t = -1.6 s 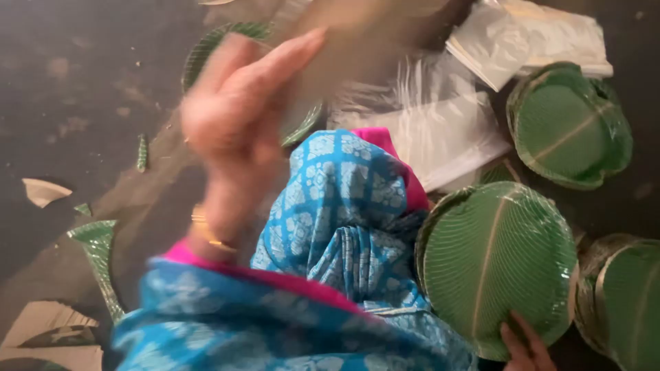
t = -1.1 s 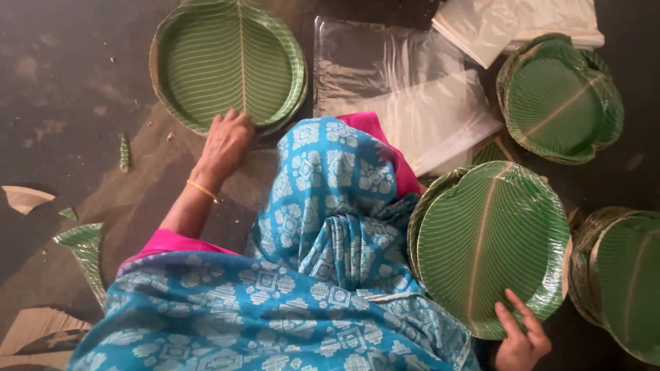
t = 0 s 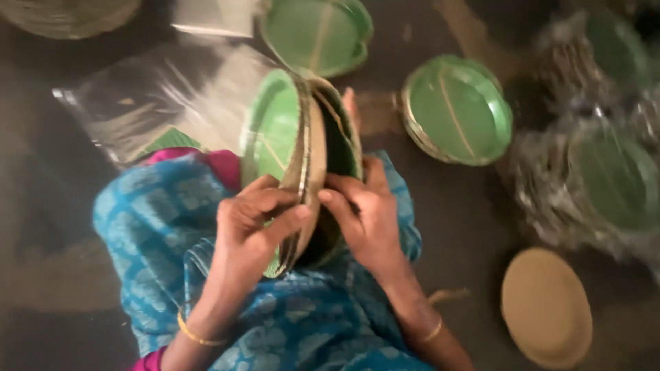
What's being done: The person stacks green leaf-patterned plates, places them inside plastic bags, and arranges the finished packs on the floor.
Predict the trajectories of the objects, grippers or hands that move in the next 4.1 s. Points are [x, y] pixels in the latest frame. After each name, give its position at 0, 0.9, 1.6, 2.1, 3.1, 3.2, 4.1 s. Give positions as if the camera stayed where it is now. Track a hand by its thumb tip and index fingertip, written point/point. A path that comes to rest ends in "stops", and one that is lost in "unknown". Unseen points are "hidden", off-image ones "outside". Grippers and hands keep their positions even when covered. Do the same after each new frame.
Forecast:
stack of green leaf-patterned plates: [304, 173] [319, 166] [305, 169] [309, 175] [308, 165] [314, 166] [379, 202]
left hand: [306, 212]/[305, 208] [179, 172]/[182, 170] [301, 210]/[299, 201] [283, 219]/[282, 176] [327, 244]/[306, 194] [310, 220]/[294, 199] [338, 165]/[329, 158]
right hand: [324, 195]/[328, 175] [325, 211]/[339, 169] [299, 237]/[326, 179] [313, 222]/[332, 185] [318, 211]/[328, 178] [333, 204]/[345, 164] [423, 241]/[449, 200]

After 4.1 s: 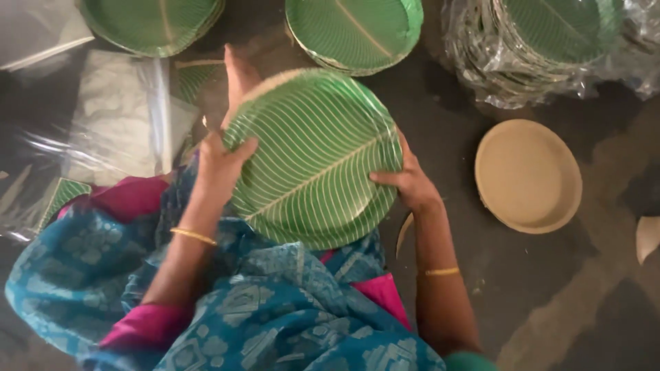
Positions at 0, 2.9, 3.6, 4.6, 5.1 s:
clear plastic bag: hidden outside [71, 280] [101, 274] [124, 213]
left hand: [252, 138]/[241, 134] outside [152, 232]/[153, 239] [177, 231]/[158, 222] unknown

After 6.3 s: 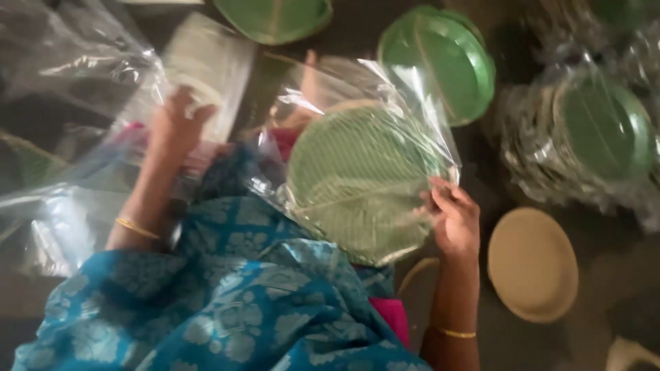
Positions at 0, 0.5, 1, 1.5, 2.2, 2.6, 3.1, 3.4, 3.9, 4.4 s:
clear plastic bag: [356, 155] [346, 153] [348, 171] [333, 179] [310, 166] [313, 161] [320, 172] [299, 168] [323, 181] [419, 49]
left hand: [212, 108]/[190, 90] [255, 107]/[237, 74] [325, 204]/[346, 202] [253, 230]/[281, 225] unknown
right hand: [440, 191]/[435, 180] [415, 197]/[412, 198] [433, 202]/[375, 187] [391, 172]/[383, 173] [357, 200]/[356, 194] [332, 203]/[324, 208] [357, 226]/[352, 217] [382, 220]/[417, 200] [380, 211]/[371, 208] [492, 125]/[555, 98]

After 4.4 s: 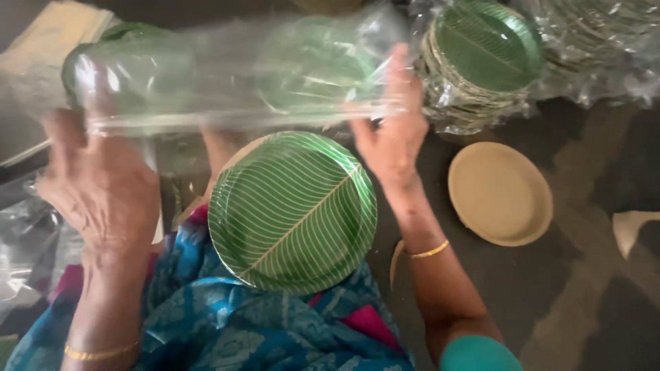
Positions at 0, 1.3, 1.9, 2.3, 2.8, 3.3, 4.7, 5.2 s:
stack of green leaf-patterned plates: [293, 211] [293, 211] [314, 217] [293, 165] [286, 190] [478, 31] hidden hidden
clear plastic bag: [242, 77] [285, 118] [312, 207] [303, 165] [280, 189] [461, 32] hidden hidden
left hand: [140, 142]/[142, 113] [221, 181]/[218, 181] [249, 311]/[255, 312] [195, 181]/[184, 182] [211, 290]/[208, 283] [208, 289]/[202, 283] outside outside
right hand: [353, 103]/[381, 56] [352, 149]/[324, 119] [400, 213]/[403, 211] [419, 149]/[429, 144] [347, 214]/[345, 202] [516, 80]/[503, 94] unknown

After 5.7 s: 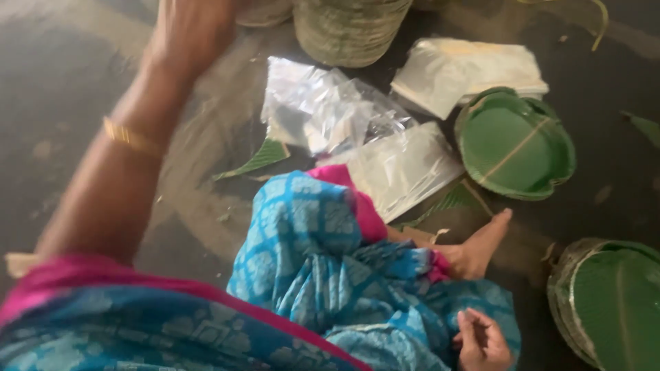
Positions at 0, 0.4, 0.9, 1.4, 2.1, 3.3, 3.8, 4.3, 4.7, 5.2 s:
batch of green leaf-patterned plates: [246, 41] [209, 141] [208, 162] stops
green leaf-patterned plate: hidden hidden [184, 125] [457, 277] outside [614, 312] stops
green leaf-patterned plate: hidden hidden hidden hidden hidden hidden [473, 300] outside outside outside
small stack of green plates: hidden hidden hidden [494, 309] [548, 365] [549, 370] [521, 362] [447, 295] [470, 323] [476, 336]
right hand: [460, 317]/[466, 313] [459, 315]/[467, 312] [449, 317]/[455, 306] outside/[543, 304] outside outside outside outside outside outside

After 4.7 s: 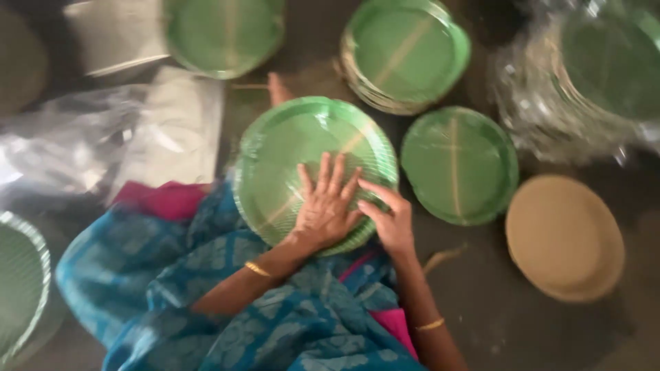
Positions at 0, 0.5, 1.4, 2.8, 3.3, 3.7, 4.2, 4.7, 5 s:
batch of green leaf-patterned plates: [15, 289] [15, 289] [15, 289] [15, 289] [15, 289] [15, 289] [15, 289] outside [2, 286]
small stack of green plates: [316, 175] [331, 179] [326, 158] [307, 163] [312, 164] [333, 150] [349, 158] [315, 168] [305, 163]
green leaf-patterned plate: hidden hidden hidden outside outside [234, 231] [348, 156] [316, 166] [307, 164]
left hand: [362, 212]/[356, 169] [265, 182]/[258, 172] outside [13, 359]/[25, 350] outside [177, 318]/[164, 295] [68, 331]/[74, 338] [51, 334]/[49, 329] [33, 347]/[37, 337]
right hand: [364, 204]/[364, 183] [382, 221]/[379, 203] [371, 191]/[366, 184] [351, 195]/[349, 182] [360, 200]/[352, 197] [419, 200]/[408, 200] [430, 161]/[416, 157] [398, 174]/[373, 166] [379, 167]/[356, 153]

